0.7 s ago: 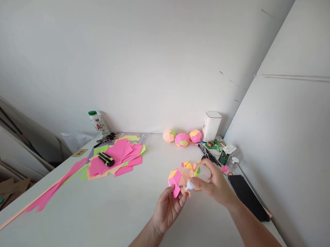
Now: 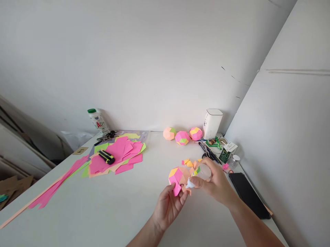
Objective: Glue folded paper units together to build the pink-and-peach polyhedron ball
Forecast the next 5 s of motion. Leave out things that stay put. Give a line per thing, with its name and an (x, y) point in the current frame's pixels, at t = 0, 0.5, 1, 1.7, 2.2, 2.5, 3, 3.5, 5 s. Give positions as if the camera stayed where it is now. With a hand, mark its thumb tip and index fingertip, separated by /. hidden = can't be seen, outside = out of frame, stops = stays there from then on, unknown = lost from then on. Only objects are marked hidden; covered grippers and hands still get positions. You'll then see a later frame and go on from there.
unfinished pink-and-peach paper ball: (179, 178) (179, 178) (179, 177) (180, 177) (179, 178) (181, 179) (181, 179) (181, 178) (188, 186)
small clear glue bottle: (201, 174) (202, 175) (203, 178) (205, 176) (227, 177) (219, 177) stops
folded peach paper unit: (187, 190) (187, 190) (186, 189) (185, 189) (181, 195) (181, 199) (182, 198) (186, 195) (196, 202)
left hand: (177, 183)/(180, 182) (177, 183)/(180, 182) (177, 183)/(180, 183) (176, 182)/(179, 182) (171, 186)/(175, 182) (172, 188)/(175, 187) (173, 187)/(176, 187) (176, 185)/(182, 185) (186, 191)/(192, 191)
right hand: (189, 178)/(194, 169) (189, 180)/(195, 172) (189, 181)/(196, 174) (193, 178)/(201, 174) (228, 168)/(224, 170) (217, 180)/(215, 174) (212, 182)/(218, 176) (213, 183)/(223, 169) (201, 203)/(201, 206)

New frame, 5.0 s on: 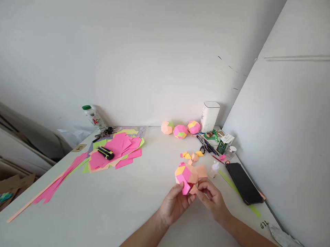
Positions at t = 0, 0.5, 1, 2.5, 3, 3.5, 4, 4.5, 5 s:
unfinished pink-and-peach paper ball: (186, 176) (186, 175) (189, 176) (190, 199) stops
folded peach paper unit: (194, 190) (201, 185) (203, 185) (203, 187) (199, 191) (200, 191) stops
left hand: (184, 180)/(190, 180) (183, 181)/(189, 182) (186, 181)/(194, 187) (187, 187)/(192, 178) (187, 188)/(191, 178) (189, 189)/(193, 180) stops
right hand: (198, 191)/(198, 193) (205, 186)/(205, 189) (207, 186)/(208, 188) (206, 186)/(206, 190) (202, 192)/(202, 198) (203, 188)/(203, 198) (203, 188)/(206, 199) stops

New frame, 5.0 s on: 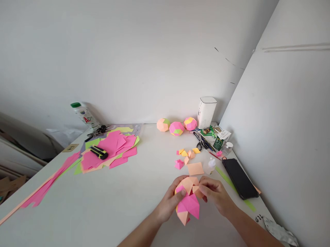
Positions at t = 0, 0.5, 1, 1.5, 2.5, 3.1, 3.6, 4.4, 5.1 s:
right hand: (199, 186)/(203, 196) (198, 185)/(203, 196) (199, 185)/(203, 195) (200, 184)/(206, 196) (200, 185)/(206, 196) (200, 187)/(207, 197) (199, 188)/(207, 197) (199, 187)/(204, 197) (198, 192)/(197, 200)

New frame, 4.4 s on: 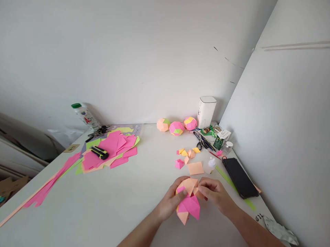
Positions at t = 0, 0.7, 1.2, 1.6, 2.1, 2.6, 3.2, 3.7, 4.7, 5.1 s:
unfinished pink-and-peach paper ball: (188, 200) (187, 201) (185, 206) (185, 207) (184, 207) (184, 207) (184, 207) (186, 206) (188, 210) (188, 212)
folded peach paper unit: (197, 193) (196, 194) (195, 193) (195, 194) (195, 194) (194, 194) (195, 195) (195, 194) (196, 199) (196, 200)
left hand: (188, 189)/(191, 179) (186, 187)/(192, 181) (186, 186)/(195, 187) (186, 187)/(194, 189) (185, 187)/(196, 188) (184, 186)/(195, 188) (186, 187)/(195, 189) (182, 191)/(194, 183) (187, 214)/(195, 188) (188, 215)/(195, 189)
right hand: (199, 187)/(204, 196) (198, 191)/(197, 199) (200, 199)/(191, 193) (200, 199)/(192, 193) (200, 200)/(192, 197) (200, 200)/(193, 197) (201, 199)/(193, 195) (200, 198)/(192, 197) (201, 204)/(193, 206) (200, 205)/(191, 208)

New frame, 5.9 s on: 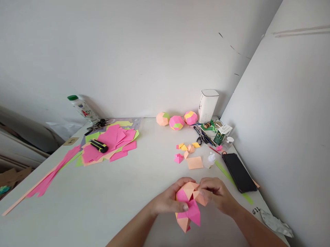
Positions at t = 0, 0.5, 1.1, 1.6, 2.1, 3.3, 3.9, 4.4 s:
unfinished pink-and-peach paper ball: (187, 206) (187, 205) (188, 204) (188, 204) (188, 203) (188, 196) (188, 192) (189, 190)
folded peach paper unit: (201, 197) (201, 196) (201, 195) (201, 193) (200, 193) (195, 184) (195, 180) (195, 180)
left hand: (187, 210)/(194, 184) (188, 210)/(194, 183) (189, 211)/(194, 184) (190, 209)/(195, 183) (190, 207)/(195, 182) (190, 196)/(193, 175) (191, 195)/(188, 167) (189, 189)/(187, 166)
right hand: (199, 190)/(202, 201) (199, 187)/(206, 199) (198, 188)/(205, 199) (199, 185)/(208, 196) (196, 186)/(204, 197) (197, 178)/(199, 181) (195, 181)/(200, 189) (196, 182)/(197, 188)

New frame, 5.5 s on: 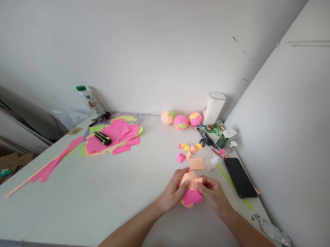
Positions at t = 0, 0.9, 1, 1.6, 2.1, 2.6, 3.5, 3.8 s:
unfinished pink-and-peach paper ball: (191, 189) (191, 190) (191, 190) (194, 189) (192, 185) (192, 186) (197, 198) (195, 201)
folded peach paper unit: (197, 183) (197, 183) (197, 183) (197, 179) (198, 180) (196, 182) (193, 188) (192, 192)
left hand: (188, 180)/(190, 168) (188, 180)/(190, 169) (188, 180)/(190, 169) (186, 178)/(189, 169) (191, 188)/(188, 167) (189, 182)/(191, 168) (195, 197)/(192, 182) (192, 191)/(190, 184)
right hand: (196, 183)/(201, 191) (195, 184)/(200, 192) (195, 184)/(200, 192) (201, 179)/(196, 185) (195, 186)/(192, 184) (194, 193)/(189, 184) (200, 175)/(197, 177) (201, 184)/(198, 179)

